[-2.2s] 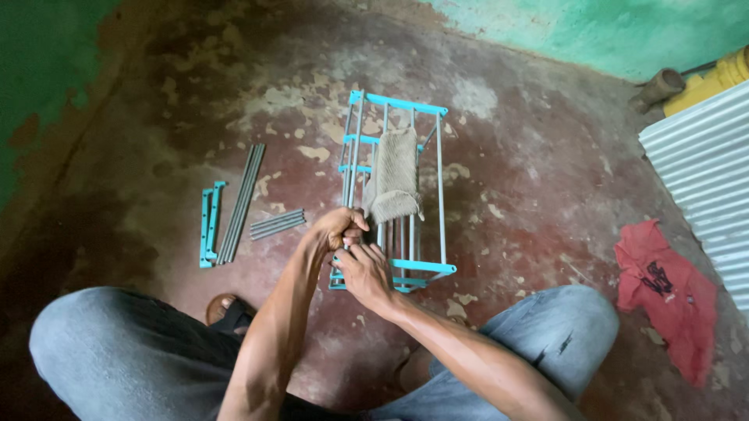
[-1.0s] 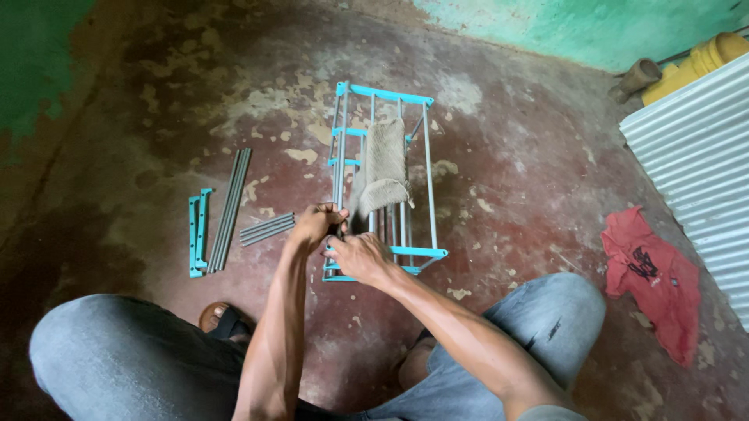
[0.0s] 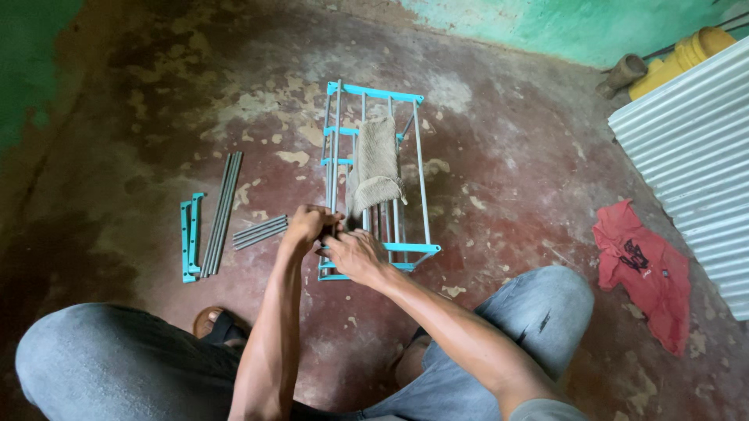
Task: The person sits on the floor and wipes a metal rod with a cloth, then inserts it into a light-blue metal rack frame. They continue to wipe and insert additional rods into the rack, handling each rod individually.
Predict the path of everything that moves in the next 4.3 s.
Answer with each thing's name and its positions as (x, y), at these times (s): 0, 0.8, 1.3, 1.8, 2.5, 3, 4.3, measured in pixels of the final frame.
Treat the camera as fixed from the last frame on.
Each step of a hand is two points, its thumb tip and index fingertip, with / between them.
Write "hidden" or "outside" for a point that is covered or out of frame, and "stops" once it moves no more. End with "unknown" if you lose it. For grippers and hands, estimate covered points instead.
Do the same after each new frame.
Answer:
long grey metal rod: (336, 161) (323, 130) (327, 137) (340, 128) (382, 131) (412, 132) (400, 190)
beige knitted cloth: (374, 166) (374, 166) (371, 169) (411, 181) (395, 209) (360, 174) (385, 207)
left hand: (332, 216)/(333, 219) (327, 190)/(341, 188) (322, 188)/(341, 183) (315, 188)/(335, 190) (356, 193)/(354, 191) (359, 204)/(367, 197) (340, 202)/(335, 198)
right hand: (333, 248)/(332, 248) (370, 205)/(366, 195) (388, 194)/(383, 185) (464, 140)/(447, 127) (410, 177)/(412, 171) (360, 225)/(339, 194) (383, 177)/(399, 177)

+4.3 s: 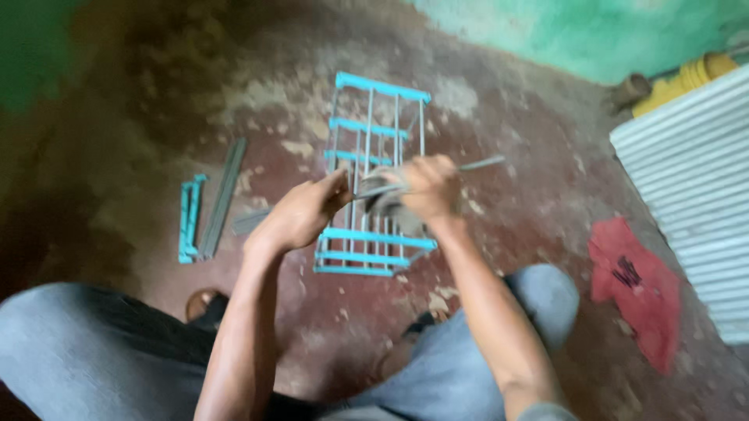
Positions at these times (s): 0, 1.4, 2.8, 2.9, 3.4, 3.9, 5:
long grey metal rod: (404, 186) (287, 138) (292, 132) (260, 134) (261, 152) (278, 149) (326, 162)
beige knitted cloth: (389, 201) (322, 297) (346, 266) (340, 291) (342, 283) (359, 266) (362, 271)
left hand: (344, 194)/(339, 190) (291, 147)/(302, 165) (316, 166)/(326, 163) (302, 176)/(309, 177) (266, 152)/(270, 148) (308, 157)/(296, 161) (344, 188)/(348, 192)
right hand: (388, 172)/(404, 173) (315, 238)/(325, 254) (332, 227)/(347, 241) (327, 242)/(332, 250) (321, 244)/(338, 260) (339, 230)/(356, 241) (328, 222)/(336, 227)

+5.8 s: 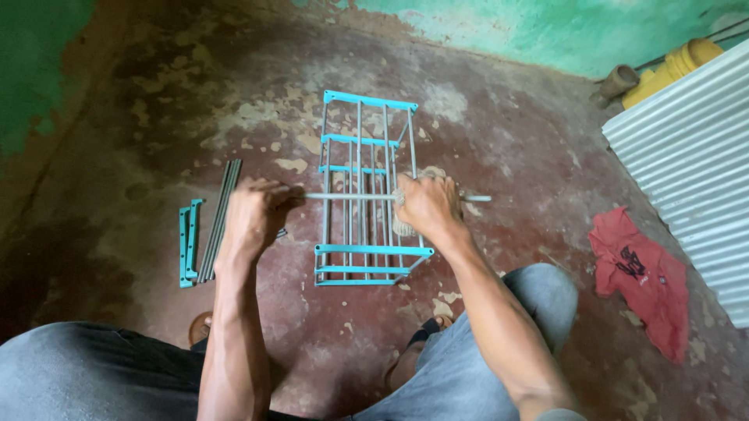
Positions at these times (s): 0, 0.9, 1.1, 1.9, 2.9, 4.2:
long grey metal rod: (369, 196) (412, 185) (402, 194) (339, 195) (354, 192) (336, 218)
beige knitted cloth: (412, 206) (428, 185) (340, 204) (300, 215) (314, 208) (307, 217)
left hand: (297, 200)/(299, 192) (350, 212)/(351, 213) (347, 221)/(343, 217) (293, 264)/(285, 276) (311, 242)/(310, 240) (314, 242)/(314, 239)
right hand: (402, 203)/(409, 195) (378, 185)/(379, 195) (351, 200)/(357, 204) (306, 224)/(316, 210) (319, 202)/(334, 203) (316, 208)/(325, 212)

